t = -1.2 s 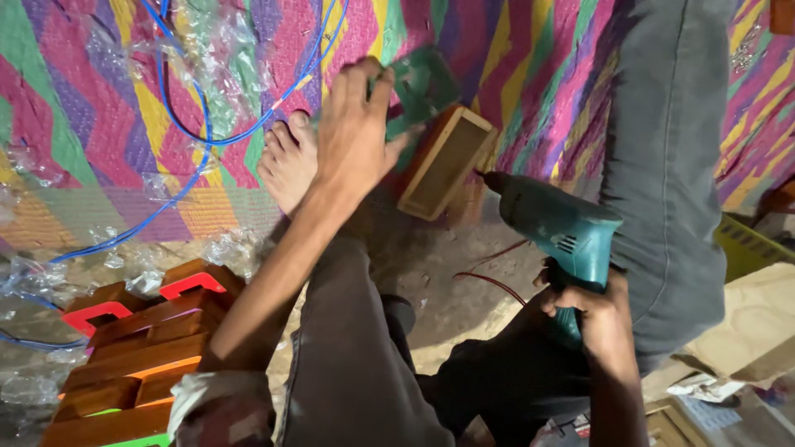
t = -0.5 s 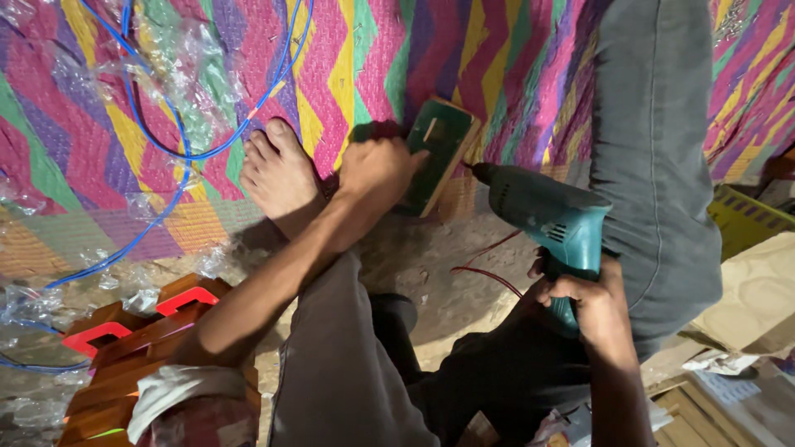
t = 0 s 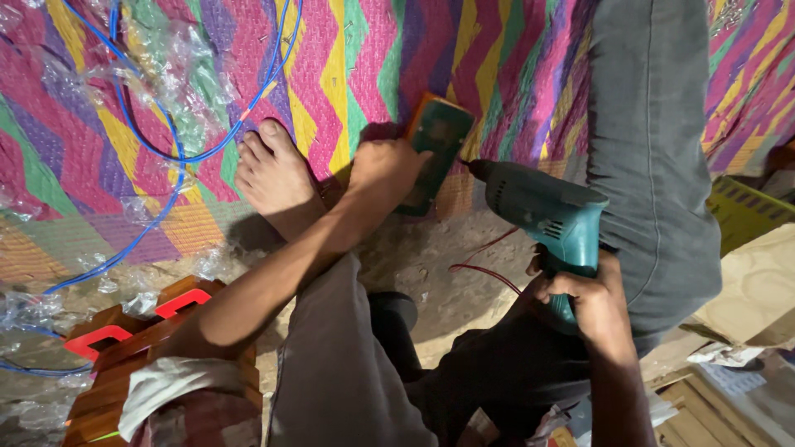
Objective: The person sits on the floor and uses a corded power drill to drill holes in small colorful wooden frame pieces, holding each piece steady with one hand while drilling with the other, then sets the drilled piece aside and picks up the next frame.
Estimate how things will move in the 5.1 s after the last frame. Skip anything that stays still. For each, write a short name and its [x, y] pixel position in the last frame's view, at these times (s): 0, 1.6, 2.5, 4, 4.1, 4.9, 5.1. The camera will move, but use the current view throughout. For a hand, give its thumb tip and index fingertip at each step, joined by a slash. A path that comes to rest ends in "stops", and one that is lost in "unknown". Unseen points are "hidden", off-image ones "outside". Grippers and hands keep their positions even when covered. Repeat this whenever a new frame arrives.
teal corded power drill: [550, 214] [556, 202] [525, 193] [543, 231] [542, 232] [563, 263] [563, 258]
wooden frame with lime green face: [106, 437] hidden outside [424, 133] [423, 129] [425, 148] [425, 149]
right hand: [556, 283]/[541, 261] [551, 248]/[558, 213] [519, 217]/[514, 214] [532, 280]/[527, 268] [534, 282]/[527, 272] [562, 349]/[551, 320] [559, 344]/[550, 305]

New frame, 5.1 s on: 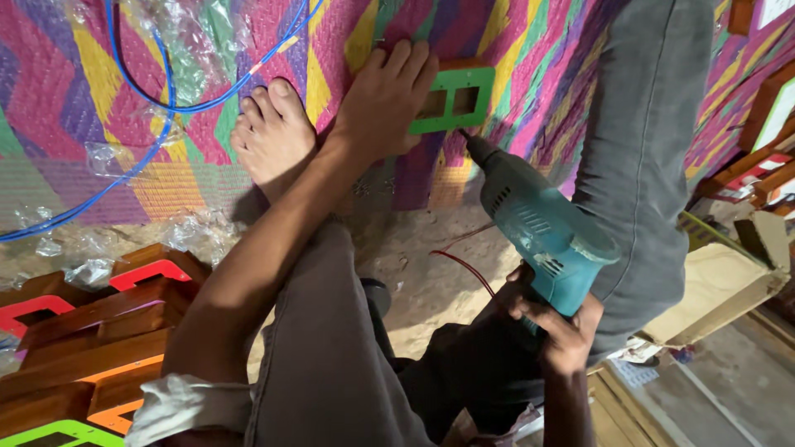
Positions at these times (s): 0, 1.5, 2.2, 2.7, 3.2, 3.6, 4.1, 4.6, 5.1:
teal corded power drill: [547, 227] [577, 197] [578, 168] [579, 167] [575, 167] [578, 169] [577, 167] [597, 127] [612, 115]
right hand: [537, 309]/[529, 273] [574, 286]/[558, 242] [573, 260]/[560, 216] [571, 259]/[561, 218] [570, 260]/[558, 218] [567, 262]/[559, 218] [571, 260]/[560, 216] [610, 229]/[605, 208] [644, 216]/[608, 180]

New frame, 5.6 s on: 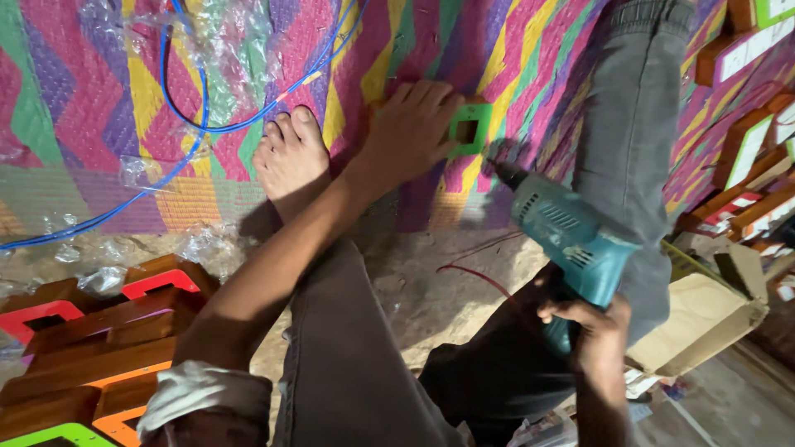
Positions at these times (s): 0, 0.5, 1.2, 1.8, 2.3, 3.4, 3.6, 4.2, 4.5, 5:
teal corded power drill: [571, 236] [531, 240] [530, 240] [528, 236] [531, 236] [529, 239] [531, 237] [543, 245] stops
left hand: [460, 152]/[457, 97] [471, 112]/[472, 99] [449, 165]/[455, 159] [468, 134]/[464, 123] [455, 138]/[478, 102] [403, 166]/[377, 103] [418, 185]/[420, 99] [417, 175]/[419, 111] stops
right hand: [569, 307]/[554, 278] [525, 302]/[515, 281] [523, 301]/[513, 284] [525, 299]/[514, 283] [526, 298]/[516, 280] [523, 299]/[512, 276] [527, 298]/[515, 278] [545, 325]/[532, 285] [539, 325]/[528, 287] [538, 324]/[528, 288]

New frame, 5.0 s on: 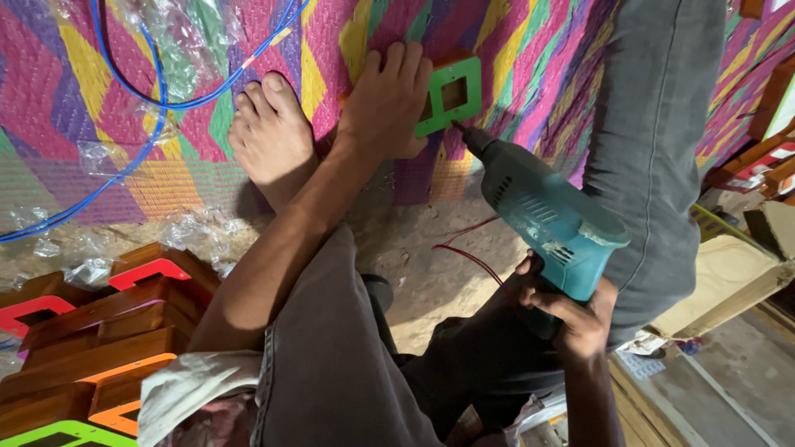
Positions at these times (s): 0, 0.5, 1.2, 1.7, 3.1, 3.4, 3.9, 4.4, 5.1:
teal corded power drill: [553, 217] [552, 204] [578, 178] [583, 163] [598, 176] [542, 196] [553, 202] [572, 212] [572, 155]
left hand: [417, 137]/[413, 64] [413, 135]/[409, 71] [418, 135]/[415, 63] [420, 130]/[416, 59] [421, 135]/[420, 61] [438, 101]/[446, 53] [413, 143]/[421, 57] [405, 144]/[408, 66] [415, 142]/[409, 69]
right hand: [546, 301]/[536, 262] [560, 288]/[555, 273] [579, 275]/[559, 224] [582, 260]/[563, 210] [576, 256]/[572, 213] [533, 254]/[521, 244] [542, 263]/[531, 242] [566, 292]/[554, 273] [566, 254]/[558, 208]

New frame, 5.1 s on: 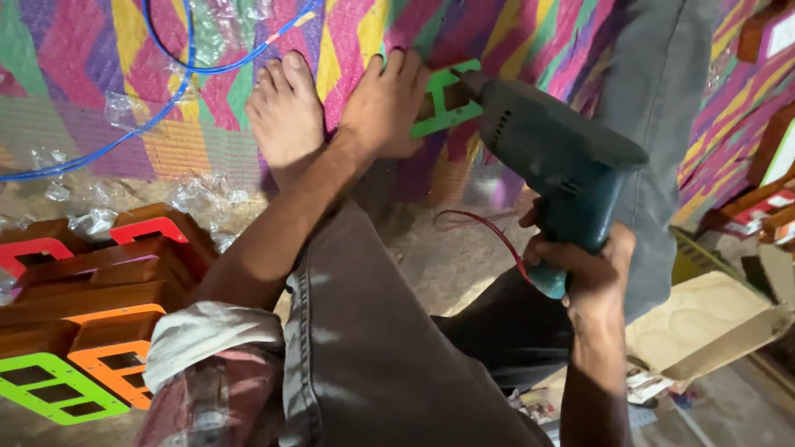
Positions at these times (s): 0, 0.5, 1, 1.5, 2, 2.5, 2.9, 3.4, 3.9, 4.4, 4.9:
teal corded power drill: [559, 155] [564, 153] [567, 144] [589, 103] [588, 106] [557, 195] [540, 197] [536, 201] stops
wooden frame with lime green face: [426, 102] [430, 103] [431, 103] [435, 105] [434, 106] [429, 106] [419, 109] [415, 111] [408, 108] [407, 109] [413, 107]
left hand: [417, 141]/[418, 71] [418, 138]/[418, 67] [417, 138]/[419, 69] [420, 137]/[421, 69] [419, 137]/[421, 68] [452, 92]/[460, 61] [439, 89]/[443, 77] [435, 53]/[416, 38] [440, 137]/[447, 127] [445, 133]/[444, 120] [445, 57]/[420, 67]
right hand: [546, 249]/[543, 206] [551, 252]/[545, 212] [562, 242]/[553, 203] [612, 201]/[590, 177] [614, 208]/[590, 174] [551, 256]/[543, 235] [526, 262]/[519, 245] [525, 268]/[516, 251] stops

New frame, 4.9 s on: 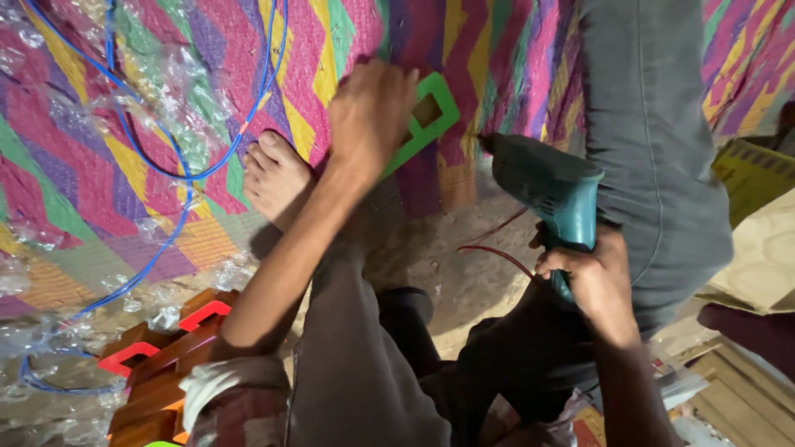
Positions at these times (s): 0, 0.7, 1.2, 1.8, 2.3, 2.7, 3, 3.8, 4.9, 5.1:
teal corded power drill: [549, 186] [528, 184] [490, 193] [470, 163] [449, 198] [461, 200] [465, 205] [464, 240] outside hidden
wooden frame with lime green face: [404, 124] [403, 40] outside hidden hidden hidden hidden hidden hidden hidden
left hand: [413, 76]/[393, 94] [424, 82]/[391, 22] unknown
right hand: [552, 258]/[542, 242] [527, 242]/[523, 235] [486, 234]/[489, 209] [467, 208]/[472, 196] [419, 234]/[466, 183] [408, 234]/[449, 202] [412, 239]/[447, 210] [433, 264]/[453, 251] [546, 383]/[556, 361] [426, 365]/[421, 344]

